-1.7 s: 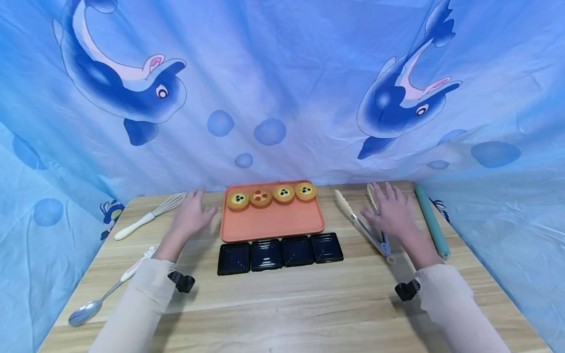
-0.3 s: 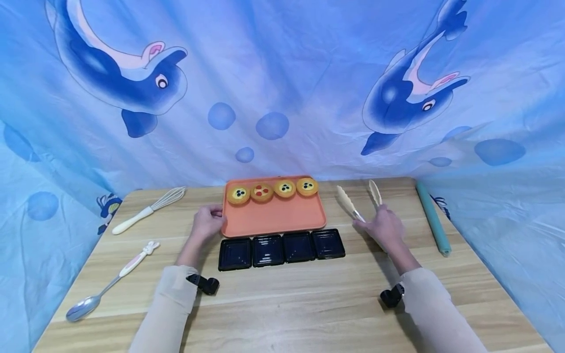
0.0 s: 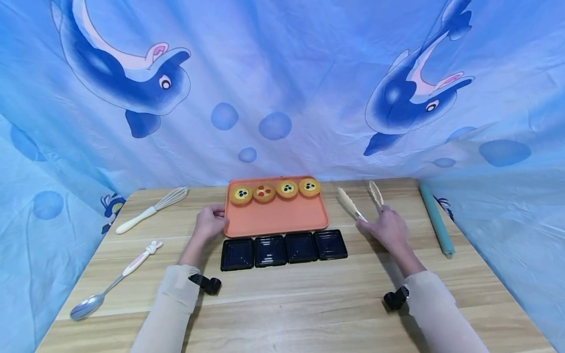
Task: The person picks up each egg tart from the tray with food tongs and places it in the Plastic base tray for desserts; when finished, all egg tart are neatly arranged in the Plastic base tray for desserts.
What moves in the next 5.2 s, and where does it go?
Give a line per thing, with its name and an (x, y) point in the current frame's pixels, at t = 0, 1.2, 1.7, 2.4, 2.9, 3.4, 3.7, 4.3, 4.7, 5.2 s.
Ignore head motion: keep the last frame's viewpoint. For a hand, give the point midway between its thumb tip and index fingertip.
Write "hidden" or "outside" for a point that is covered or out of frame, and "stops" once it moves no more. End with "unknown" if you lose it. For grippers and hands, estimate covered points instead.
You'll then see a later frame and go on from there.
metal tongs with cream tips: (374, 220) (347, 190) (342, 190) (343, 187) (347, 183) (359, 189) (368, 201) (376, 231) (374, 240) (373, 244)
egg tart with blueberries: (309, 187) (309, 187) (309, 187) (311, 184) (313, 178) (321, 185) (327, 196) (333, 226) (331, 236) (331, 241)
right hand: (367, 219) (339, 190) (334, 191) (337, 187) (341, 183) (353, 189) (363, 201) (371, 234) (369, 242) (368, 246)

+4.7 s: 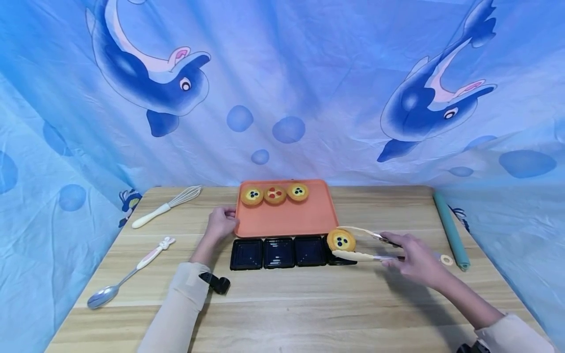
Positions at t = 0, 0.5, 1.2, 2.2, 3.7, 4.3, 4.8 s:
metal tongs with cream tips: (385, 248) (383, 252) (382, 247) (361, 199) (328, 193) (332, 190) (340, 184)
egg tart with blueberries: (298, 192) (298, 192) (298, 192) (298, 192) (298, 192) (301, 188) (306, 181)
right hand: (379, 249) (378, 253) (377, 247) (355, 199) (321, 192) (326, 189) (332, 183)

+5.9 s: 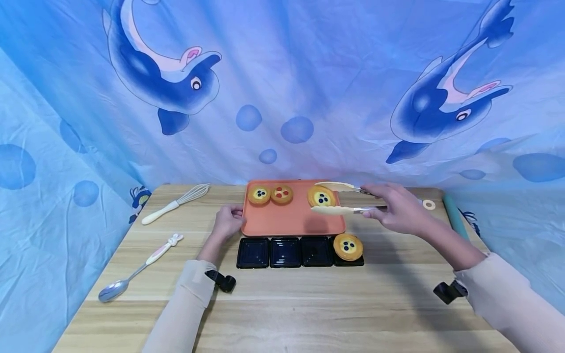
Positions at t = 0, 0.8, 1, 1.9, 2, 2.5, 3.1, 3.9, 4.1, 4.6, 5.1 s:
metal tongs with cream tips: (364, 200) (358, 234) (357, 237) (358, 233) (360, 232) (359, 222) (343, 189) (318, 183) (313, 186) (306, 189) (308, 189)
egg tart with blueberries: (321, 198) (318, 239) (317, 242) (316, 248) stops
right hand: (358, 201) (352, 236) (350, 238) (354, 237) (355, 235) (354, 224) (334, 186) (310, 180) (307, 185) (301, 192) (301, 191)

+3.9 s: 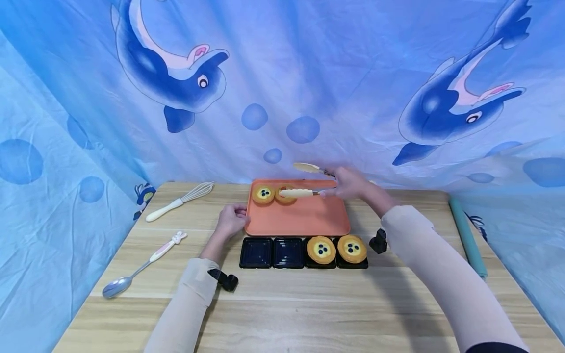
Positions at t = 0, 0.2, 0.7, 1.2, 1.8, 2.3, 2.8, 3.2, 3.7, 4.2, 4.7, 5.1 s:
metal tongs with cream tips: (323, 183) (318, 186) (311, 190) (313, 189) (321, 184) (328, 182) (331, 197) (332, 207) (330, 220) (325, 235) stops
egg tart with red berries: (286, 195) (286, 195) (286, 195) (286, 193) (291, 186) (295, 184) (293, 202) (293, 211) (289, 226) (288, 243) (288, 247) (287, 248)
right hand: (315, 181) (312, 186) (305, 192) (306, 192) (312, 187) (319, 184) (323, 199) (325, 209) (321, 223) (315, 238) stops

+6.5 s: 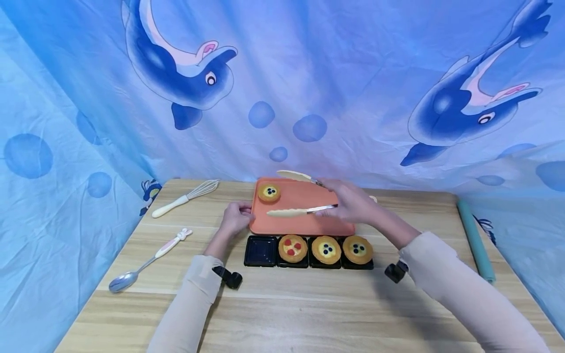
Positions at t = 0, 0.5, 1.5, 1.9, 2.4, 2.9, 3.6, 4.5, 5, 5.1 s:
metal tongs with cream tips: (320, 195) (304, 185) (295, 194) (296, 193) (302, 189) (308, 193) (300, 215) (295, 237) stops
egg tart with blueberries: (269, 193) (269, 193) (269, 193) (268, 191) (273, 187) (274, 194) (263, 221) (261, 246) stops
right hand: (309, 197) (294, 184) (286, 194) (286, 194) (292, 190) (297, 195) (290, 219) (287, 242) stops

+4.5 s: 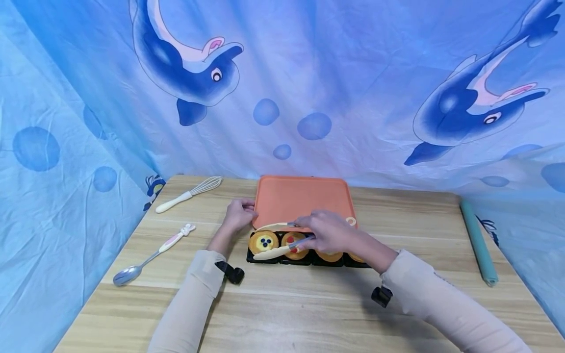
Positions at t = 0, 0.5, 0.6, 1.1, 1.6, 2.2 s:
metal tongs with cream tips: (298, 234) (296, 234) (296, 233) (319, 218) (394, 220) (405, 228)
right hand: (290, 239) (288, 238) (287, 237) (310, 221) (389, 216) (401, 225)

